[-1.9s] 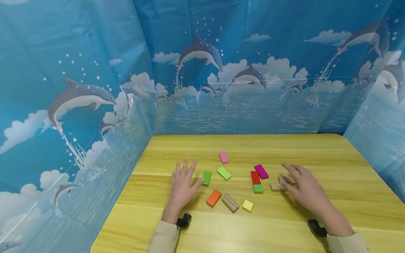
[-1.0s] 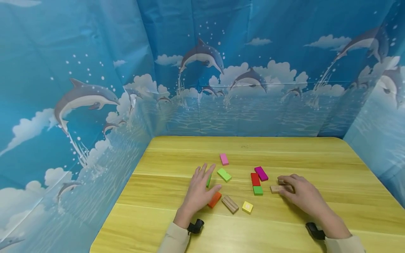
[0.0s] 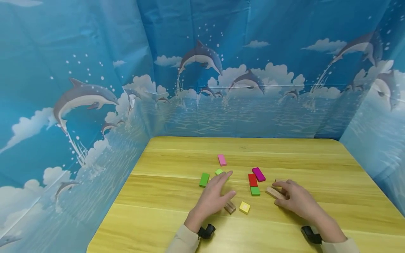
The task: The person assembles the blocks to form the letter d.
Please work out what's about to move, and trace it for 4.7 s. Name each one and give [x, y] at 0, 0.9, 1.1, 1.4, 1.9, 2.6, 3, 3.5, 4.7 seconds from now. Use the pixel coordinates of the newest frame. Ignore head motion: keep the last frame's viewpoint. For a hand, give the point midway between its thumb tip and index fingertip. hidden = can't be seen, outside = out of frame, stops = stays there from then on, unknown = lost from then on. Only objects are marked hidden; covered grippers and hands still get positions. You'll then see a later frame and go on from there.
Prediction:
long plain wooden block: [276, 194] [270, 199] [268, 201] stops
left hand: [243, 181] [265, 199] [267, 203] [270, 207] [274, 214] stops
right hand: [281, 194] [277, 200] [274, 202] [273, 205] [272, 205] [280, 186] [289, 180] [291, 178] [294, 187]

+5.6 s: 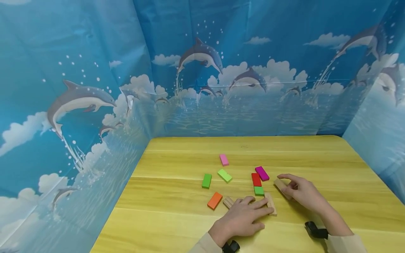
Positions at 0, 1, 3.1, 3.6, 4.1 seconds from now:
long plain wooden block: [283, 188] [268, 183] [265, 184] stops
right hand: [287, 182] [273, 177] unknown

